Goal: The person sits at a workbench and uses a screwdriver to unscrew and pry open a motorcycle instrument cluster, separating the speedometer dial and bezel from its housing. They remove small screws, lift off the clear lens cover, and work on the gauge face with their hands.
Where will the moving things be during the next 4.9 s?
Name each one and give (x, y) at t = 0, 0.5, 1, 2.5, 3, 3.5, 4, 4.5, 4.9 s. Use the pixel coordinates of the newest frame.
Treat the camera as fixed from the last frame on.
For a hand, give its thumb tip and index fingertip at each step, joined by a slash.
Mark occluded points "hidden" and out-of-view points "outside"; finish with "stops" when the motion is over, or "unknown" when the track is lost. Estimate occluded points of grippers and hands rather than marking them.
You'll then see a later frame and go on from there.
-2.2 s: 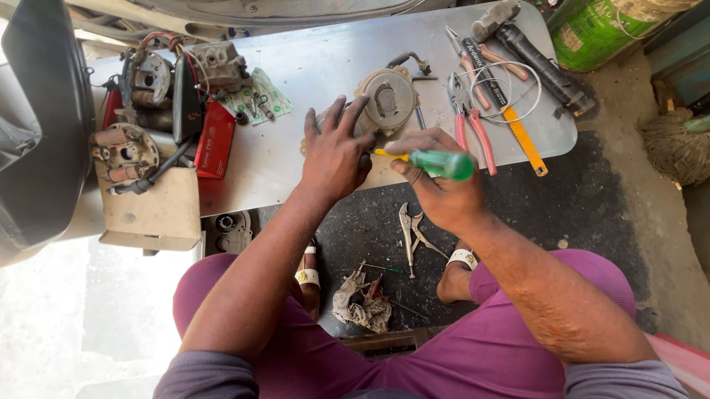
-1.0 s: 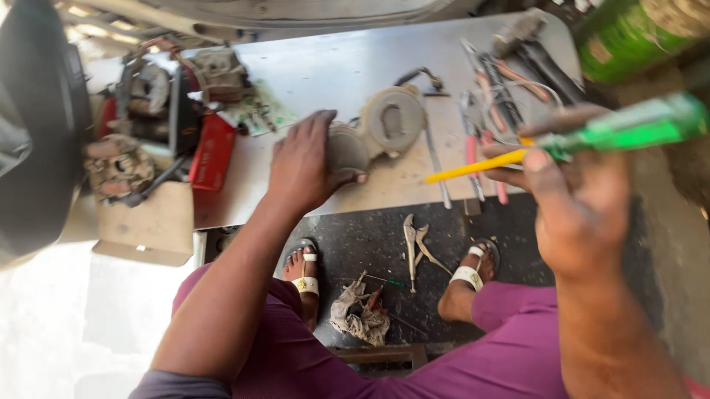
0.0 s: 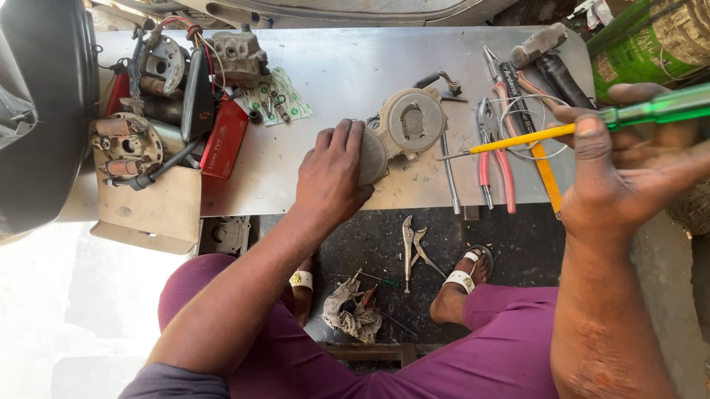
green-handled screwdriver with yellow shaft: (588, 125) (580, 151) (538, 144) (481, 148) (482, 142) (481, 140) (487, 134) (512, 172) (481, 187)
twin-dial instrument cluster with cream housing: (388, 135) (392, 136) (387, 132) (390, 139) (388, 141) (391, 141) (404, 134) (421, 129) (421, 152)
dusty clear twin lens cover: (388, 135) (392, 137) (388, 133) (391, 138) (388, 140) (391, 141) (404, 136) (420, 160) (408, 190)
left hand: (363, 189)/(358, 121) (317, 189)/(312, 116) (322, 176)/(319, 142) (361, 183)/(363, 116) (367, 188)/(366, 121) (366, 187)/(369, 120) (372, 182)/(383, 113) (362, 189)/(325, 99) (392, 189)/(396, 123)
right hand: (587, 133)/(687, 113) (593, 143)/(620, 127) (534, 143)/(566, 116) (422, 166)/(424, 96) (425, 168)/(422, 97) (419, 172)/(428, 97) (433, 154)/(445, 90) (455, 147)/(502, 130) (446, 160)/(458, 152)

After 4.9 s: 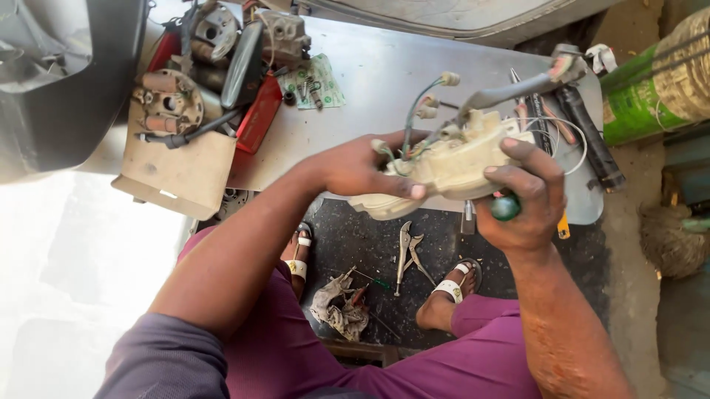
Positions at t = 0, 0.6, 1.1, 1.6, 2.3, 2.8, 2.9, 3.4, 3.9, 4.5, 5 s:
green-handled screwdriver with yellow shaft: (506, 207) (534, 196) (559, 187) (588, 164) (622, 183) (516, 195) (512, 193) (555, 143) (501, 240) (503, 232) (602, 197)
twin-dial instrument cluster with cream housing: (446, 166) (432, 165) (425, 162) (422, 143) (376, 109) (387, 118) (385, 124) (389, 138) (407, 186) (402, 204) (374, 161)
dusty clear twin lens cover: (435, 199) (439, 199) (501, 245) (495, 184) (545, 178) (552, 176) stops
black round gauge bezel with holes: hidden hidden (485, 173) (473, 151) (473, 151) (473, 143) (472, 142) (514, 123) (474, 247) (470, 241) (545, 162)
left hand: (421, 196)/(427, 134) (418, 162)/(408, 186) (399, 141)/(412, 164) (393, 122)/(407, 149) (351, 92)/(372, 117) (356, 95)/(374, 120) (355, 101)/(373, 126) (357, 107)/(371, 139) (382, 149)/(394, 170) (386, 170)/(391, 186) (350, 134)/(358, 153)
right hand: (473, 177)/(492, 171) (482, 175)/(503, 155) (511, 177)/(523, 162) (537, 161)/(563, 141) (582, 185)/(597, 162) (453, 176)/(467, 153) (459, 171)/(468, 155) (542, 135)/(551, 127) (475, 238)/(452, 197) (466, 245)/(457, 180) (571, 172)/(582, 152)

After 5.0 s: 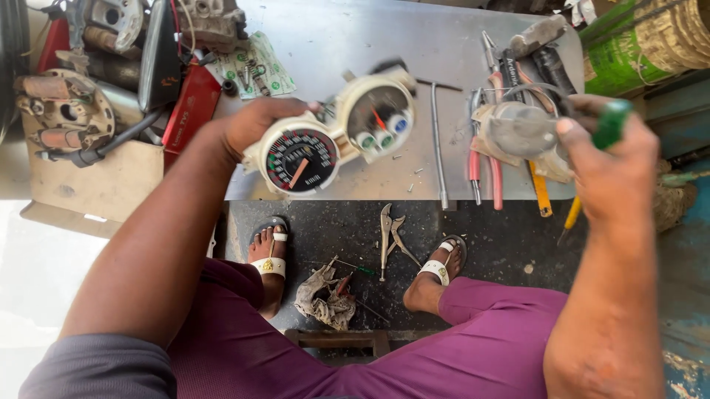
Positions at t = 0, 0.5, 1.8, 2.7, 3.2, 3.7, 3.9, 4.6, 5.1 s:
green-handled screwdriver with yellow shaft: (597, 155) (532, 116) (489, 194) (451, 169) (454, 169) (456, 172) (454, 171) (443, 173) (438, 175)
twin-dial instrument cluster with cream housing: (338, 137) (336, 128) (338, 117) stops
black round gauge bezel with holes: (530, 120) (467, 99) stops
left hand: (306, 108)/(320, 129) (312, 100)/(322, 120) (332, 109)/(328, 89) (335, 117)/(328, 106) (335, 119)/(328, 98) (336, 132)/(351, 94) (339, 131)/(352, 99) (335, 133)/(343, 97) (335, 133)/(342, 97)
right hand: (560, 129)/(572, 104) (510, 101)/(527, 105) (437, 174)/(432, 143) (394, 163)/(386, 116) (397, 161)/(392, 127) (398, 163)/(393, 130) (397, 164)/(392, 131) (390, 166)/(382, 108) (385, 174)/(375, 123)

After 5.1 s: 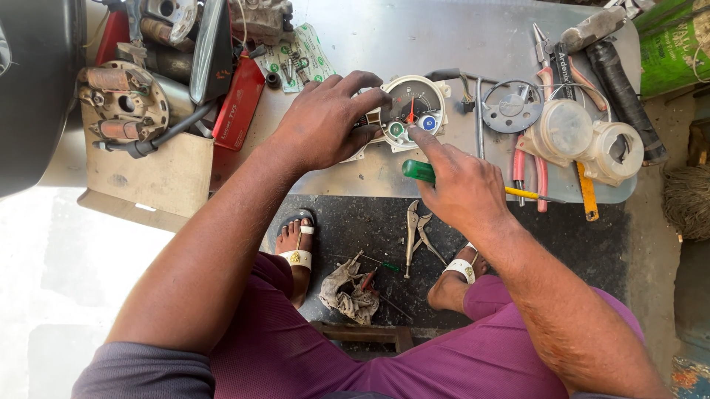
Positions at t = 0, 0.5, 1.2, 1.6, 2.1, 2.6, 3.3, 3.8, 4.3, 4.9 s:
green-handled screwdriver with yellow shaft: (477, 184) (475, 181) (475, 180) (475, 181) (467, 182) (475, 176) (580, 141) (555, 134) (553, 136) (537, 142)
left hand: (373, 135)/(383, 98) (376, 135)/(382, 102) (375, 134)/(382, 103) (376, 135)/(382, 102) (375, 135)/(382, 101) (372, 135)/(382, 81) (350, 173)/(383, 87) stops
right hand: (420, 178)/(415, 127) (424, 172)/(427, 117) (421, 172)/(420, 119) (420, 173)/(418, 122) (412, 183)/(400, 134) (428, 172)/(429, 133) (628, 162)/(641, 135) (585, 147)/(626, 118) (580, 151)/(618, 119) (561, 148)/(623, 116)

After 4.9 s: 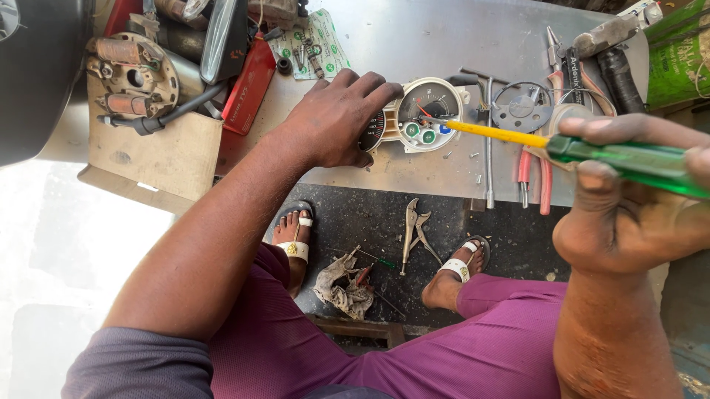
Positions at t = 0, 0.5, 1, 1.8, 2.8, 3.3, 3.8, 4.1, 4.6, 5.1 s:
green-handled screwdriver with yellow shaft: (558, 145) (529, 124) (478, 137) (526, 120) (534, 82) (531, 60) (523, 56) (521, 46) (495, 89) (523, 56)
left hand: (360, 170)/(399, 84) (358, 169)/(398, 87) (356, 168)/(396, 86) (354, 166)/(394, 86) (356, 165)/(390, 84) (355, 166)/(392, 84) (357, 166)/(391, 84) (372, 167)/(393, 86) (398, 118)/(406, 102) (397, 114)/(401, 115)
right hand: (582, 152)/(645, 123) (530, 129)/(635, 97) (462, 159)/(521, 123) (624, 141)/(642, 101) (482, 92)/(519, 48) (476, 86)/(500, 57) (461, 84)/(484, 53) (465, 84)/(482, 50) (441, 111)/(461, 79) (466, 84)/(480, 56)

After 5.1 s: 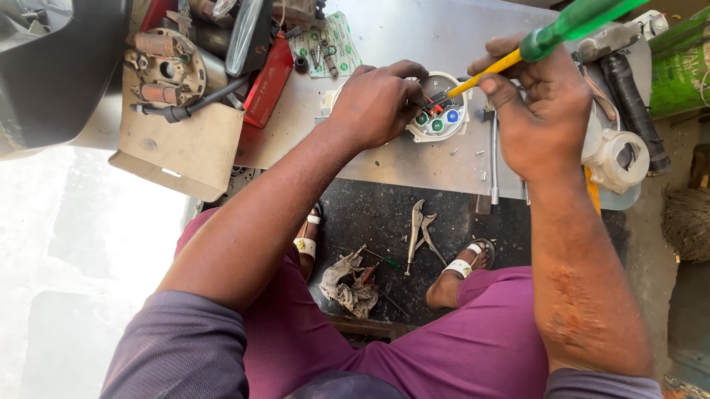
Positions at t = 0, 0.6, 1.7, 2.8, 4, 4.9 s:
green-handled screwdriver with yellow shaft: (532, 49) (523, 47) (545, 47) (542, 58) (617, 49) (581, 68)
left hand: (411, 109)/(414, 110) (415, 113)/(417, 112) (415, 113)/(417, 111) (415, 111)/(416, 109) (424, 116)/(426, 106) (428, 119)/(428, 110)
right hand: (478, 76)/(492, 49) (467, 87)/(478, 61) (493, 72)/(511, 39) (471, 78)/(497, 56) (535, 65)/(558, 45) (514, 88)/(536, 70)

